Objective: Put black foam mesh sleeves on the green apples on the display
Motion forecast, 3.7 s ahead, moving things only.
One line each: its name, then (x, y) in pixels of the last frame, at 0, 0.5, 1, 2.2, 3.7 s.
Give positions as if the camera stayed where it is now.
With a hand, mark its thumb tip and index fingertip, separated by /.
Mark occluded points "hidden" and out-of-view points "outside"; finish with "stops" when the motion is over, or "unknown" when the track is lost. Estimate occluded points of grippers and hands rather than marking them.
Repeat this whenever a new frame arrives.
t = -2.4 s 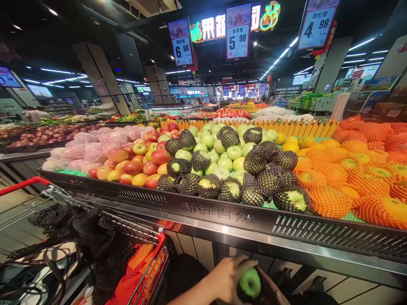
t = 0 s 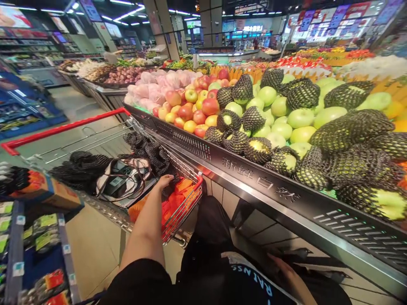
black foam mesh sleeve: hidden (171, 185) (176, 172) (293, 246) (302, 273)
left hand: (177, 178)/(175, 176) (174, 179)/(171, 180) (174, 176)/(172, 175) (273, 235)/(274, 232) (289, 148)/(268, 139)

